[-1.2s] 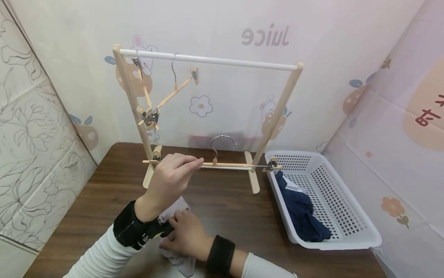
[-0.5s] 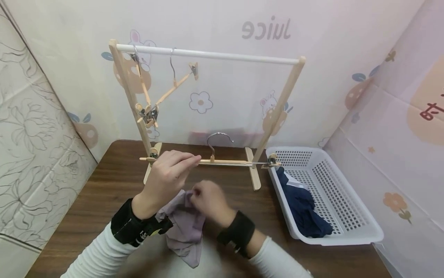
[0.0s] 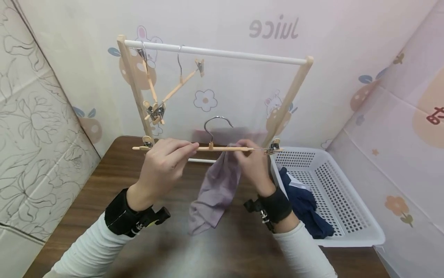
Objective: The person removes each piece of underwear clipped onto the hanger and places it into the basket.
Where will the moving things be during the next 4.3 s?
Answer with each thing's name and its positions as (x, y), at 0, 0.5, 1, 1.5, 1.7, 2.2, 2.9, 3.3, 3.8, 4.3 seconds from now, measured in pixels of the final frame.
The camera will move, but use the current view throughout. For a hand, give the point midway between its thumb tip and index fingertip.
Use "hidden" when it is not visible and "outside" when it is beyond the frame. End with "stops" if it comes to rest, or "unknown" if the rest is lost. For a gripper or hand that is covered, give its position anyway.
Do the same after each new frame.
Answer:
wooden clip hanger: (211, 148) (211, 150) (211, 153) (212, 155) (211, 155) (211, 157) (207, 156) stops
lilac underwear: (216, 190) (193, 228) (208, 219) (203, 224) (202, 221) (202, 220) (203, 218) (204, 216) (204, 206) (205, 206)
left hand: (202, 148) (202, 150) (204, 152) (205, 155) (204, 155) (204, 157) (201, 156) stops
right hand: (239, 149) (197, 219) (235, 199) (224, 217) (222, 209) (222, 205) unknown

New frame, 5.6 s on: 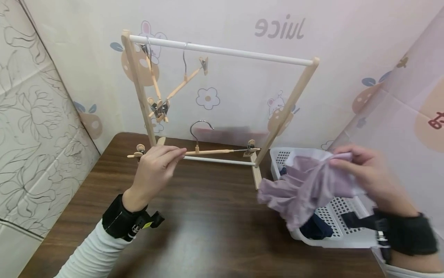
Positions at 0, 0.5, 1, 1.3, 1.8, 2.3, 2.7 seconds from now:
wooden clip hanger: hidden (197, 153) (194, 153) (194, 154) (199, 155) (212, 151) (224, 118)
lilac underwear: hidden (347, 207) (307, 197) stops

